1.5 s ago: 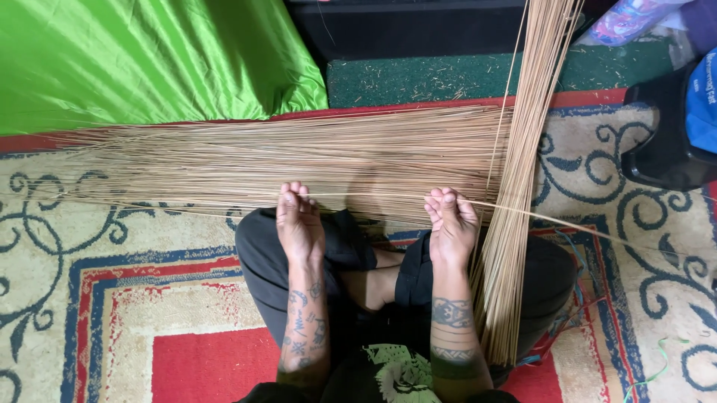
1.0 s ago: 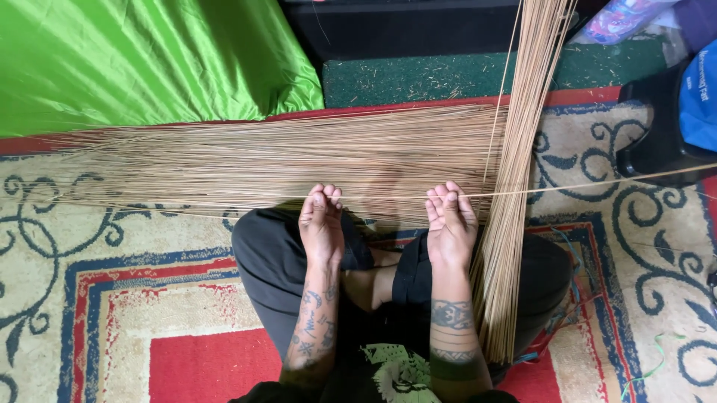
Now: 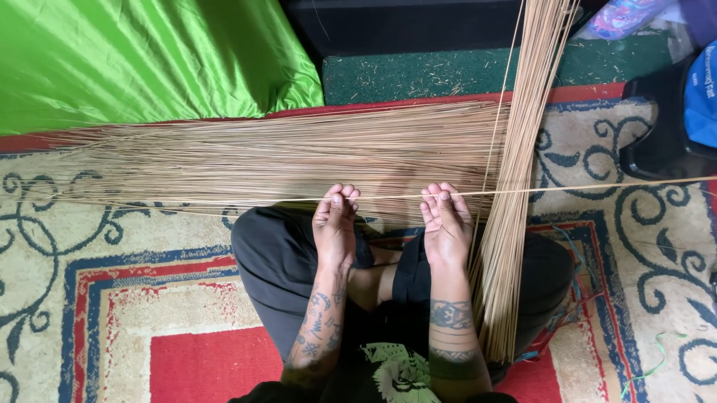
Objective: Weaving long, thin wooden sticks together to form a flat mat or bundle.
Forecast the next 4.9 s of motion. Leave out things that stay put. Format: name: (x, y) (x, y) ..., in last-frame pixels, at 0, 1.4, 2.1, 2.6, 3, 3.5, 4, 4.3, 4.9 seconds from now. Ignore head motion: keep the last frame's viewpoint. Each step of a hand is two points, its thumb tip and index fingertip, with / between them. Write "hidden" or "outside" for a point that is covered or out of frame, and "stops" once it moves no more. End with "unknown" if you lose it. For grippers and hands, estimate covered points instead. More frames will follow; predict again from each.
thin wooden stick: (487, 194) (409, 201) (347, 206) (318, 205) (277, 203) (265, 203) (251, 200) (243, 199) (243, 204)
left hand: (337, 196)/(339, 184) (346, 198)/(348, 185) (362, 201)/(361, 191) (349, 200)/(348, 191) (351, 199)/(348, 190) (347, 199)/(347, 189) (337, 198)/(338, 189) (340, 197)/(341, 185) (346, 200)/(349, 194)
right hand: (446, 193)/(447, 182) (443, 196)/(442, 193) (436, 194)/(434, 191) (435, 193)/(434, 190) (440, 192)/(439, 193) (438, 193)/(435, 187) (453, 190)/(443, 186) (452, 192)/(440, 183) (449, 192)/(435, 188)

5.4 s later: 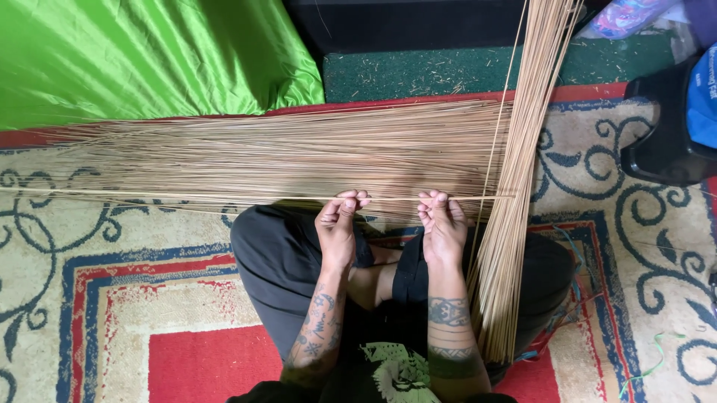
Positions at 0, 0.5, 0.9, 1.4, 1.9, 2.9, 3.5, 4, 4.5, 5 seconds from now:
thin wooden stick: (249, 198) (252, 196) (246, 201) (191, 158) (547, 89) (561, 196) (505, 279) (532, 240) (521, 218) (551, 185)
left hand: (352, 199)/(356, 192) (358, 200)/(359, 190) (350, 198)/(351, 187) (329, 188)/(329, 178) (420, 219)/(426, 212) (327, 246)/(331, 234) (283, 229)/(288, 216) (365, 230)/(372, 225) (327, 196)/(325, 194) (333, 193)/(314, 189)
right hand: (445, 190)/(433, 189) (444, 191)/(434, 191) (436, 192)/(430, 187) (430, 192)/(443, 177) (451, 193)/(442, 183) (439, 228)/(439, 218) (521, 278)/(522, 273) (486, 234)/(480, 232) (495, 212)/(492, 210) (482, 186)/(473, 186)

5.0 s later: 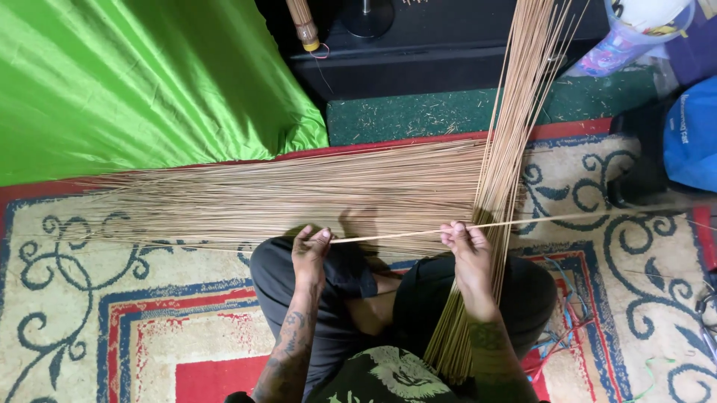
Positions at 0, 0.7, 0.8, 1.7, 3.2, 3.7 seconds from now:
thin wooden stick: (521, 221) (453, 149) (462, 150) hidden hidden hidden
bundle of thin wooden sticks: (502, 166) (501, 179) (498, 179) (519, 166) (524, 186) (524, 186)
left hand: (326, 231)/(310, 227) (482, 270)/(464, 236) (490, 260)/(452, 227) (495, 310)/(481, 263) (389, 230)/(388, 224) (321, 205)/(326, 206)
right hand: (459, 223)/(451, 222) (481, 205)/(522, 191) (485, 214)/(512, 210) (481, 230)/(486, 222) (408, 255)/(422, 233) (390, 266)/(394, 251)

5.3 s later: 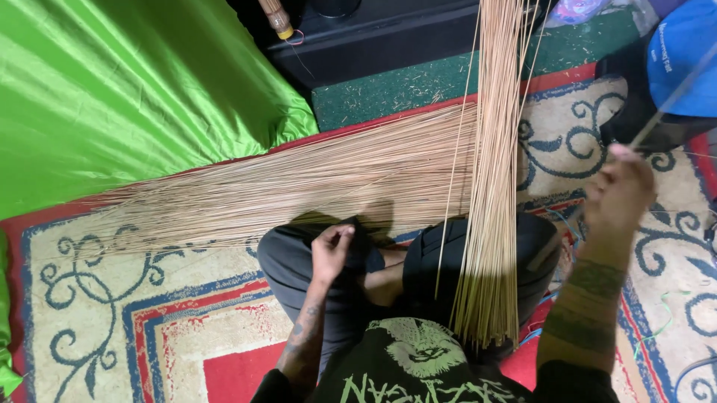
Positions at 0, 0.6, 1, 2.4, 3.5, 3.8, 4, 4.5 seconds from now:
thin wooden stick: (667, 106) (518, 176) (514, 194) (483, 219) (412, 216) (389, 217) (392, 217) (413, 215)
left hand: (354, 233)/(355, 231) (337, 265)/(344, 271) (326, 226)/(330, 224) (294, 193)/(297, 189) (295, 210)/(294, 199) (359, 212)/(359, 200) (363, 214)/(363, 202) (298, 209)/(297, 201)
right hand: (621, 156)/(621, 148) (563, 158)/(540, 158) (497, 191)/(493, 181) (444, 212)/(435, 206) (483, 209)/(477, 203) (461, 208)/(456, 204) (465, 210)/(459, 204) (516, 206)/(512, 202)

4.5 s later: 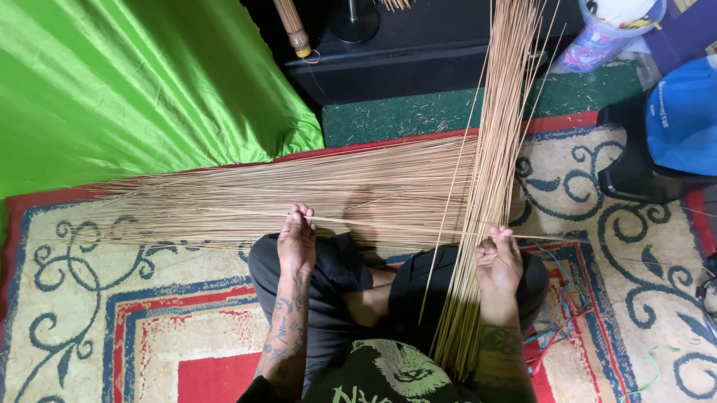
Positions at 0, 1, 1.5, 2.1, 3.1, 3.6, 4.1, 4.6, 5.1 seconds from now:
thin wooden stick: (409, 229) (457, 234) (489, 243) (472, 235) (467, 253) (485, 241) (536, 228) (521, 179) hidden
left hand: (297, 213)/(297, 204) (286, 217)/(290, 207) (322, 221)/(324, 216) (316, 224)/(318, 213) (332, 225)/(337, 217) (310, 226)/(280, 232) (366, 262)/(367, 259) (441, 309)/(439, 314) (478, 270)/(452, 239)
right hand: (509, 230)/(505, 226) (527, 231)/(531, 222) (420, 234)/(412, 229) (467, 233)/(463, 223) (425, 244)/(418, 236) (455, 239)/(451, 232) (483, 235)/(482, 224) (481, 232)/(506, 214) (482, 230)/(513, 220)

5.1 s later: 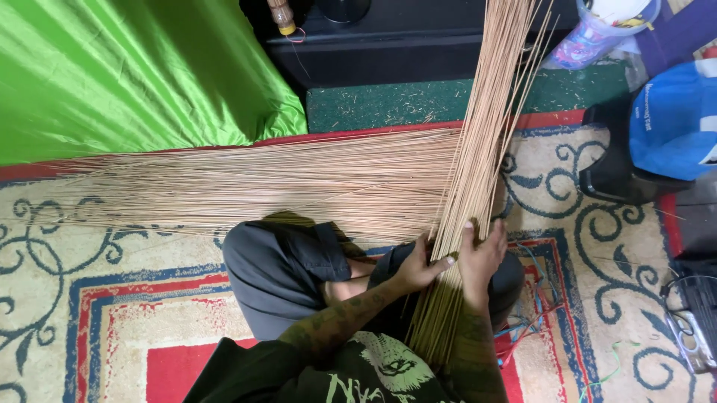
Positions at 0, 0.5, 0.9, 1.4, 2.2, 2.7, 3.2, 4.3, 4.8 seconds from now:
bundle of thin wooden sticks: (482, 157) (457, 152) (454, 155) (455, 150) (455, 157) (451, 165) (452, 158) stops
thin wooden stick: hidden hidden hidden hidden hidden hidden hidden (245, 196) (419, 125)
left hand: (458, 262)/(434, 231) (452, 265)/(433, 228) (452, 266)/(436, 233) (463, 265)/(463, 256) (476, 300)/(450, 265) (455, 290)/(431, 249) (333, 204)/(334, 191) (300, 187)/(298, 194) (304, 184)/(302, 182)
right hand: (464, 223)/(494, 215) (434, 233)/(447, 217) (426, 228)/(439, 213) (433, 213)/(444, 207) (443, 233)/(459, 221) (435, 226)/(474, 210) (362, 234)/(374, 213) (340, 180)/(332, 178) (518, 117)/(520, 112)

